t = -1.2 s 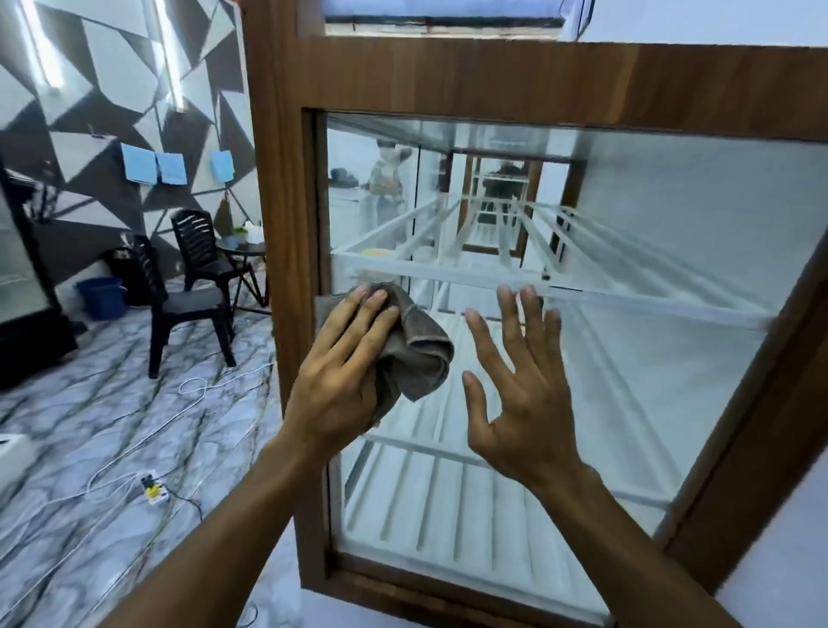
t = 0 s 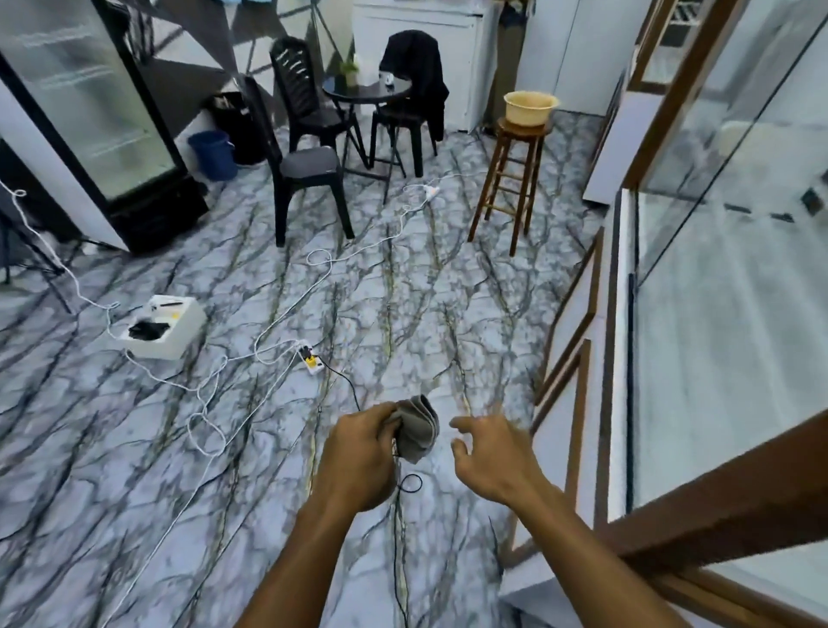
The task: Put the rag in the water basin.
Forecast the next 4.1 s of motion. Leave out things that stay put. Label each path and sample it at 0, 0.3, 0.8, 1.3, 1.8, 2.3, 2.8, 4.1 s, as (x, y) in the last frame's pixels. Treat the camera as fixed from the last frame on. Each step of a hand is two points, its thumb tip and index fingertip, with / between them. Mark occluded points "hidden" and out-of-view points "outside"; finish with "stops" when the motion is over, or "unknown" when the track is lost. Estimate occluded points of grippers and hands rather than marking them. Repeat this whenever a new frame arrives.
gray cloth rag: (413, 430) (412, 368) (442, 234) (483, 164) (512, 115) (524, 89) (530, 88) (525, 105)
left hand: (391, 415)/(400, 409) (398, 356)/(406, 361) (432, 225)/(438, 229) (477, 153)/(483, 154) (509, 105)/(513, 107) (520, 84)/(527, 78) (528, 86)/(532, 87) (520, 102)/(522, 106)
right hand: (453, 437)/(450, 415) (440, 390)/(442, 382) (456, 241)/(458, 242) (499, 163)/(500, 166) (519, 112)/(521, 118) (527, 88)/(526, 86) (530, 88)/(531, 86) (530, 103)/(529, 103)

